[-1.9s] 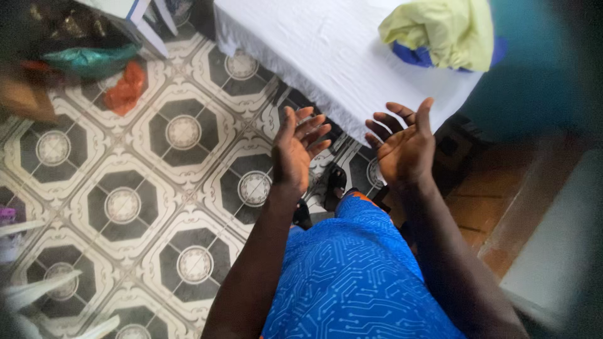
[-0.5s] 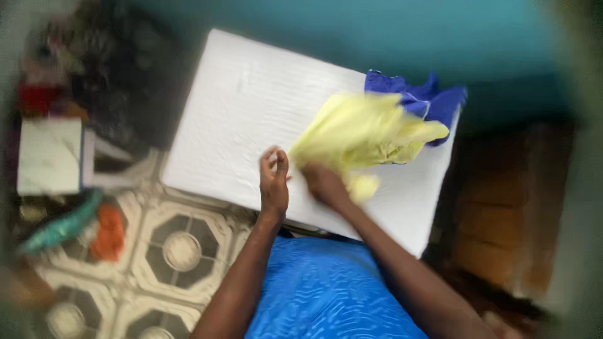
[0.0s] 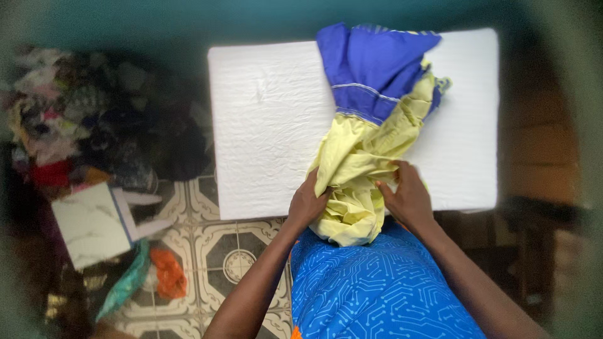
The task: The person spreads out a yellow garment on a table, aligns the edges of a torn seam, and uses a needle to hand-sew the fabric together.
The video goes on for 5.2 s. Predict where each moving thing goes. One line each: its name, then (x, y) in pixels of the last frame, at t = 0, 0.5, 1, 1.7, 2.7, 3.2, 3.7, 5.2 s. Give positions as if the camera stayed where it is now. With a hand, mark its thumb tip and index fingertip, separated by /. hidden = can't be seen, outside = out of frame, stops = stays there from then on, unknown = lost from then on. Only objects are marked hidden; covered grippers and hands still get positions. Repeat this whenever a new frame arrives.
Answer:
yellow garment with blue panel: (369, 139) (342, 140) (321, 117) (333, 134) (348, 151) (356, 132) (344, 57) (340, 147)
left hand: (331, 187)/(319, 162) (249, 149)/(258, 153) (159, 192)/(160, 182) (324, 180)/(299, 166) (249, 217)/(247, 212) (190, 110)/(189, 97) (152, 92)/(115, 97) (290, 211)/(257, 163)
right hand: (376, 183)/(386, 166) (449, 145)/(446, 133) unknown

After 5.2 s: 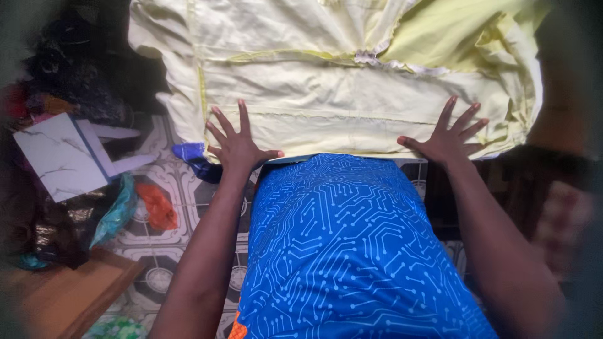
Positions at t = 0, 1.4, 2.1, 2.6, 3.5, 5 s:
left hand: (284, 157)/(240, 99) (284, 155)/(239, 98) (283, 148)/(238, 98) (351, 111)/(347, 105) (341, 109)/(343, 110) (344, 119)/(342, 111)
right hand: (399, 142)/(454, 98) (399, 135)/(453, 95) (343, 70)/(352, 68) (371, 118)/(373, 101) (386, 81)/(386, 81) (360, 100)/(363, 97)

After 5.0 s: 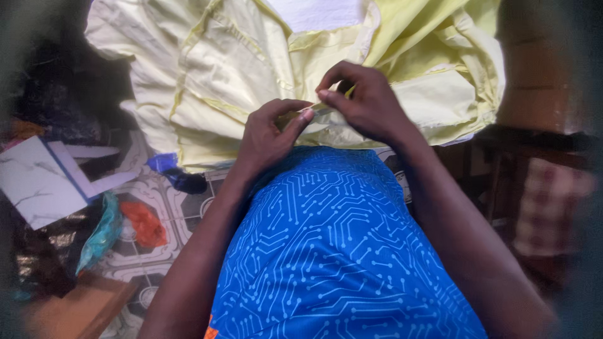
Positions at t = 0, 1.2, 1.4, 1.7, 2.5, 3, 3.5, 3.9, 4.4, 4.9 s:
left hand: (308, 115)/(307, 107) (328, 100)/(330, 94) (325, 94)/(332, 87) (315, 88)/(323, 83) (310, 86)/(318, 71) (311, 91)/(316, 72) (326, 104)/(319, 97) (320, 99)/(318, 99) (312, 102)/(317, 98) (301, 85)/(305, 88)
right hand: (322, 96)/(325, 92) (369, 76)/(372, 74) (339, 99)/(346, 80) (326, 106)/(330, 86) (327, 89)/(327, 88) (315, 102)/(319, 105) (326, 84)/(332, 90) (334, 76)/(332, 86) (330, 80)/(331, 97) (362, 116)/(364, 123)

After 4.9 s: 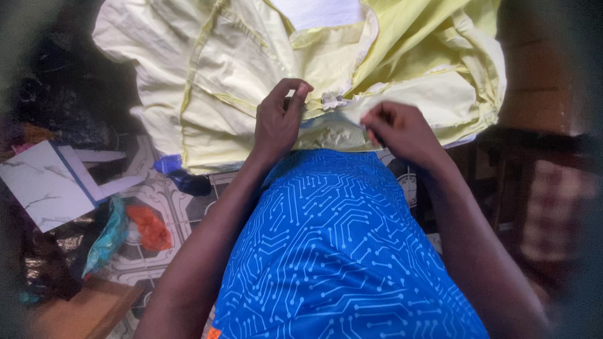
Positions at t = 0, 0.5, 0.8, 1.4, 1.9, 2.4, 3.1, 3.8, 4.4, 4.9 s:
left hand: (303, 89)/(307, 92) (308, 89)/(313, 87) (311, 93)/(312, 89) (300, 92)/(301, 76) (322, 108)/(321, 101) (319, 106)/(317, 104) (317, 104)/(319, 100) (311, 93)/(310, 87) (323, 105)/(318, 98) (314, 108)/(315, 107)
right hand: (364, 119)/(365, 127) (412, 186)/(424, 156) (341, 111)/(346, 94) (323, 93)/(324, 94) (334, 86)/(332, 87) (335, 88)/(334, 90) (419, 194)/(418, 171) (310, 103)/(306, 93) (330, 86)/(329, 87) (329, 83)/(329, 90)

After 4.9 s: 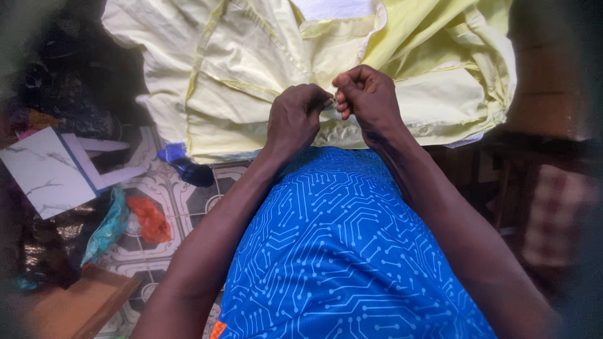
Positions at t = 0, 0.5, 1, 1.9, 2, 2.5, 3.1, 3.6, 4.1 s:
left hand: (323, 101)/(324, 100) (315, 83)/(313, 85) (311, 94)/(315, 85) (291, 92)/(286, 91) (285, 100)/(278, 97) (296, 94)/(308, 119) (304, 104)/(318, 113) (297, 104)/(313, 115) (296, 103)/(312, 113)
right hand: (340, 75)/(338, 83) (403, 170)/(410, 146) (340, 87)/(359, 86) (376, 75)/(369, 89) (376, 76)/(369, 90) (370, 93)/(362, 82) (360, 116)/(375, 115) (330, 93)/(331, 95) (331, 115)/(338, 95)

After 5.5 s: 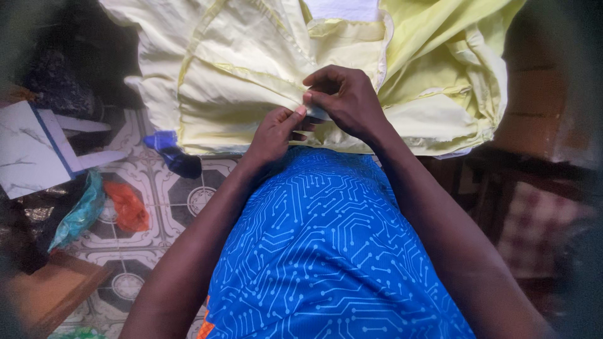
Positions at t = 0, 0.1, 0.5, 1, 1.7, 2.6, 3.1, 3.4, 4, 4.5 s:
yellow garment with blue panel: (316, 70) (317, 71) (318, 73) (319, 73) (320, 72) (321, 73) (321, 72) (322, 72) (325, 74) (329, 73)
left hand: (302, 110)/(312, 119) (301, 109)/(310, 120) (303, 110)/(306, 123) (311, 95)/(296, 94) (320, 102)/(320, 97) (313, 106)/(311, 104) (307, 104)/(310, 105) (304, 98)/(306, 97) (308, 99)/(308, 94) (302, 90)/(306, 87)
right hand: (307, 96)/(308, 82) (312, 91)/(312, 82) (333, 71)/(333, 66) (342, 74)/(343, 65) (333, 120)/(327, 125) (317, 106)/(320, 97) (315, 104)/(326, 100) (315, 92)/(333, 108) (383, 142)/(384, 148) (411, 163)/(423, 159)

